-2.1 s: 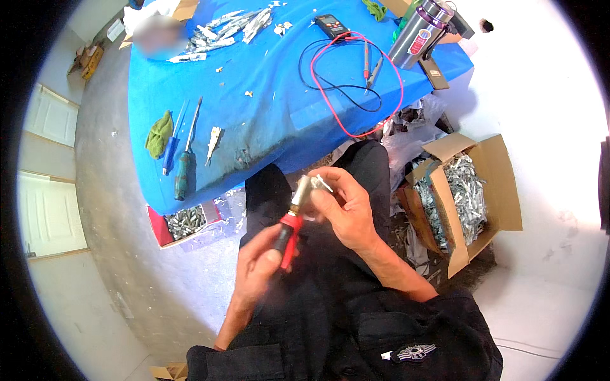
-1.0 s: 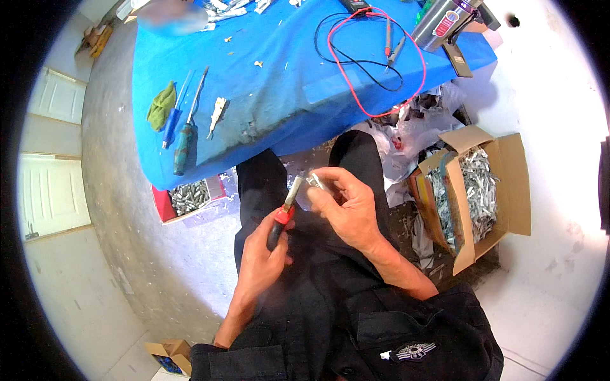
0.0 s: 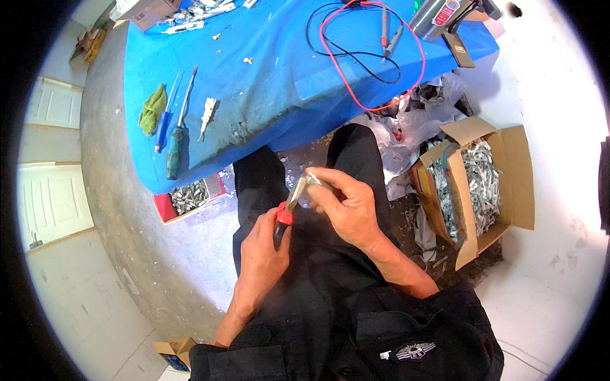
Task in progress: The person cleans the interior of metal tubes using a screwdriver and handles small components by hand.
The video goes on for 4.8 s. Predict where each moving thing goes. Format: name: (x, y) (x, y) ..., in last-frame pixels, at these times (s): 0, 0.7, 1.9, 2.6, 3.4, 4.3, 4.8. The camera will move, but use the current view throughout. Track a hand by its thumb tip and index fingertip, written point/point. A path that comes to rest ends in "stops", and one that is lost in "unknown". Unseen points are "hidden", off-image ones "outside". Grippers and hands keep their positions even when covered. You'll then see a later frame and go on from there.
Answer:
red and black handled pliers: (285, 215) (277, 212) (282, 220) (202, 141) (276, 193) (281, 209) (280, 204)
left hand: (286, 229)/(281, 210) (282, 230)/(275, 202) (286, 234)/(288, 225) (210, 160)/(196, 149) (274, 214)/(262, 180) (288, 219)/(285, 211) (288, 214)/(285, 205)
right hand: (311, 191)/(308, 171) (313, 188)/(310, 167) (320, 187)/(317, 173) (311, 182)/(315, 169) (310, 178)/(317, 163) (302, 193)/(307, 173) (304, 188)/(310, 175)

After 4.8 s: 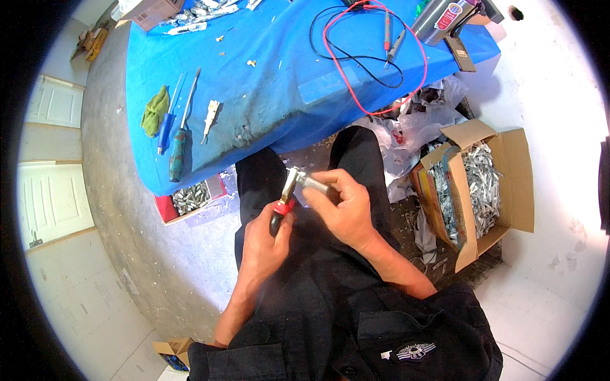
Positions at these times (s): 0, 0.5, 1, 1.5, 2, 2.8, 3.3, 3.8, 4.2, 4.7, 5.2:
red and black handled pliers: (283, 207) (286, 210) (271, 194) (255, 195) (249, 198) (143, 165) (148, 162) stops
small silver metal motor: (315, 186) (313, 191) (326, 174) (325, 173) (317, 180) (310, 179) (289, 179) (276, 185) (242, 168) (221, 109) (168, 149)
white plastic piece with metal shaft: (211, 117) (211, 117) (211, 117) (211, 117) (211, 117) (211, 117) (211, 117) (211, 117) (211, 117) (213, 105) (180, 153)
left hand: (291, 217)/(288, 208) (293, 218)/(290, 208) (276, 206)/(266, 188) (263, 206)/(257, 195) (258, 209)/(255, 201) (152, 167)/(143, 168) (201, 190)/(191, 178) (272, 205)/(262, 185) (239, 184)/(231, 170) (217, 122)/(210, 111) (173, 159)/(170, 153)
right hand: (307, 191)/(313, 178) (309, 193)/(313, 180) (327, 177)/(322, 173) (333, 169)/(319, 172) (326, 180)/(311, 172) (318, 179)/(309, 174) (293, 179)/(289, 176) (279, 185)/(277, 179) (277, 188)/(274, 183) (296, 185)/(291, 183) (292, 186)/(287, 185)

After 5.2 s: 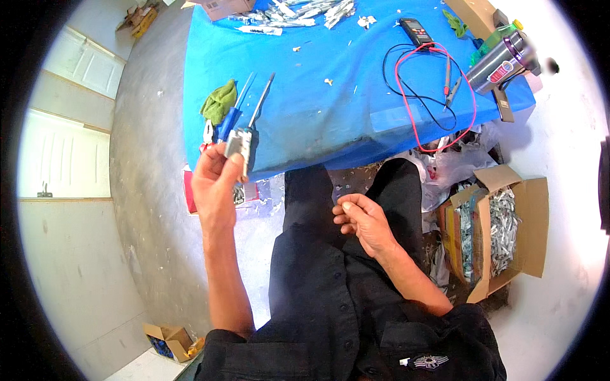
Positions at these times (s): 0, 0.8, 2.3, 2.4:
small silver metal motor: (234, 145) (304, 203) (251, 224) (244, 224)
white plastic piece with metal shaft: (246, 151) (344, 205) hidden hidden
left hand: (239, 156)/(235, 149) (298, 211)/(302, 204) (248, 222)/(254, 228) (240, 219)/(246, 225)
right hand: (344, 204)/(338, 202) (346, 198)/(341, 190) (451, 220)/(446, 220) (450, 219)/(445, 217)

